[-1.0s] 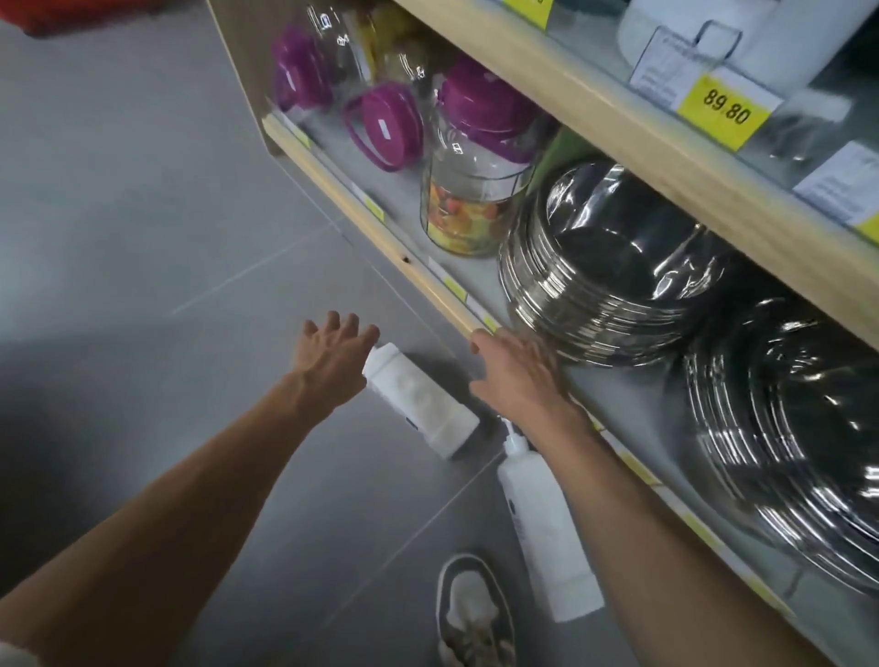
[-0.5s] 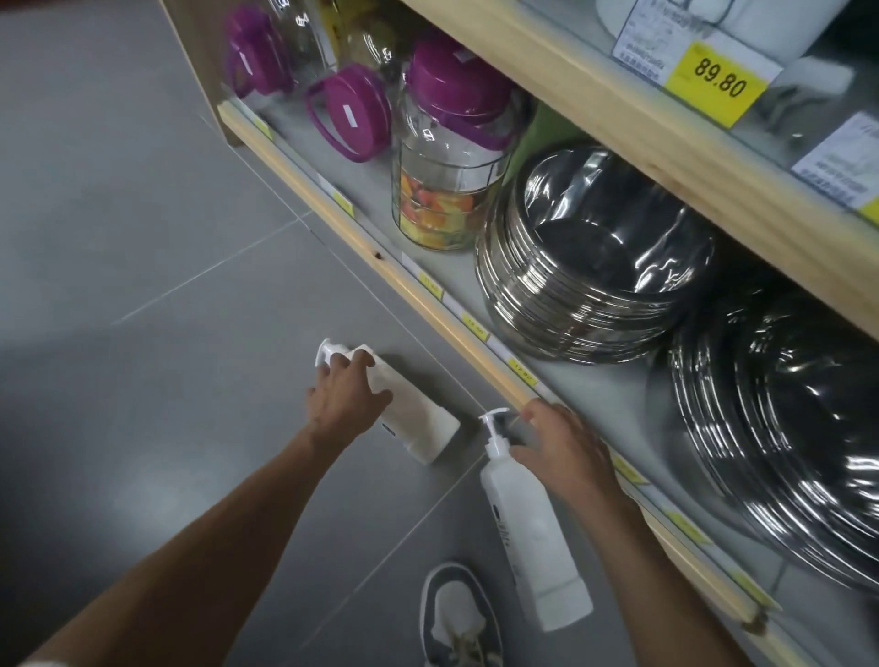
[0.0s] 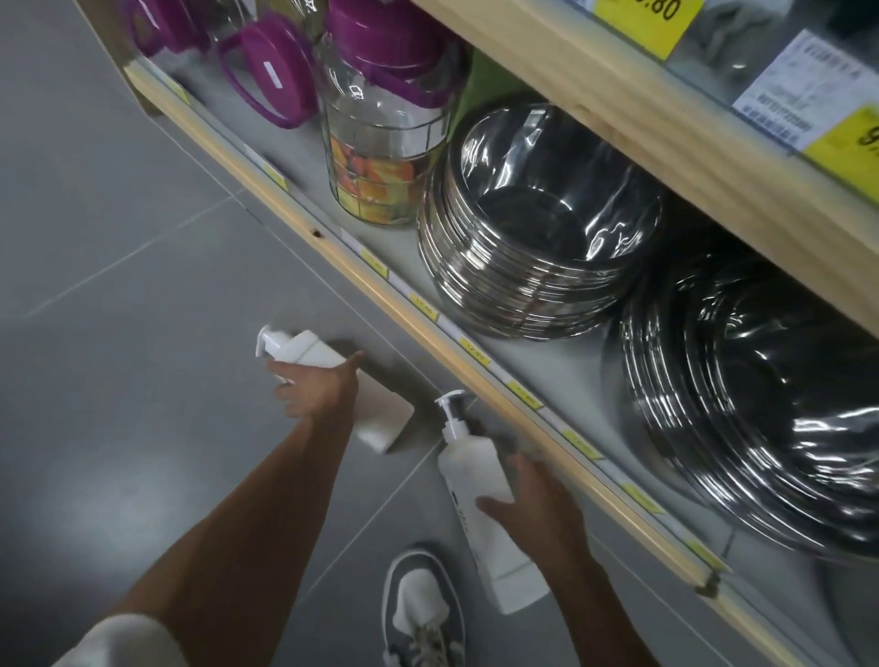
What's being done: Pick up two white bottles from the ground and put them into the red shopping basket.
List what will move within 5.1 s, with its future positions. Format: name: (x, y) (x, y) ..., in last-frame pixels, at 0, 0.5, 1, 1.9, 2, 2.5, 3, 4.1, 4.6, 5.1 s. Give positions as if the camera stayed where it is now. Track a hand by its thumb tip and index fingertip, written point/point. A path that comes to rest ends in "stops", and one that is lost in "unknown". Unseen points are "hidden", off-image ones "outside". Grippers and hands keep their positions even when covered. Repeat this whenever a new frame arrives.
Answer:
white pump bottle: (343, 389) (310, 408) (270, 433) hidden hidden hidden hidden hidden hidden hidden
white pump bottle: (490, 516) (482, 511) (463, 496) hidden hidden hidden hidden hidden hidden hidden
left hand: (363, 351)/(274, 362) (344, 401)/(301, 377) (317, 419)/(272, 395) unknown
right hand: (475, 497)/(504, 466) (452, 514)/(503, 474) (435, 495)/(482, 454) unknown

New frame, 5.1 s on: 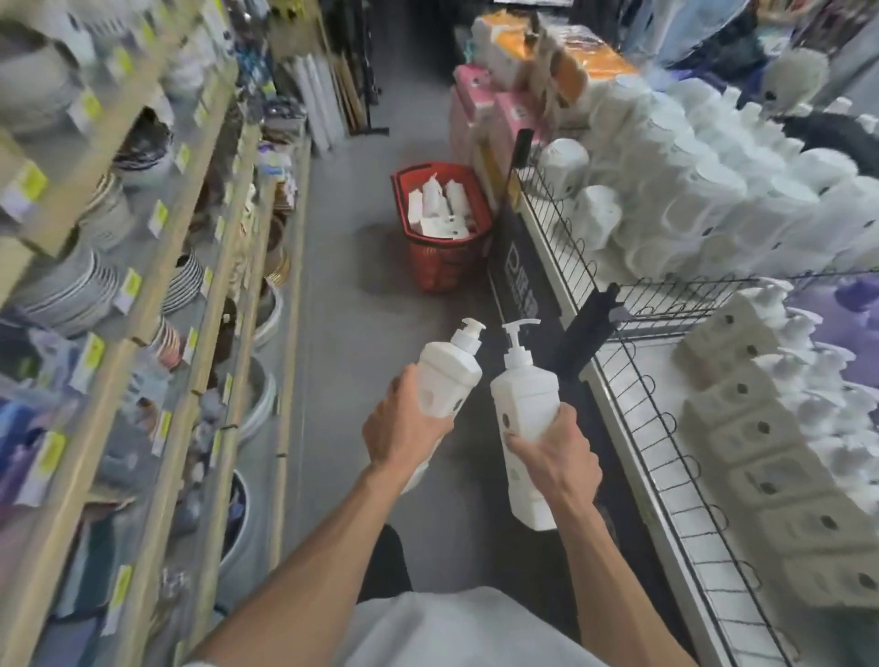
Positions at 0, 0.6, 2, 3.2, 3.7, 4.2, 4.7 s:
white pump bottle: (434, 406) (344, 241) (355, 96) (413, 142) (419, 159) (419, 176) (420, 183)
white pump bottle: (529, 433) (436, 262) (415, 112) (446, 144) (447, 160) (445, 178) (446, 184)
left hand: (455, 414)/(419, 384) (359, 248)/(335, 224) (364, 102)/(351, 87) (421, 142)/(407, 136) (427, 160)/(413, 155) (426, 176)/(412, 172) (427, 184)/(414, 178)
right hand: (507, 433)/(551, 418) (423, 262)/(455, 256) (405, 109)/(429, 109) (437, 143)/(454, 142) (437, 157)/(455, 159) (437, 176)/(454, 176) (437, 183)/(453, 183)

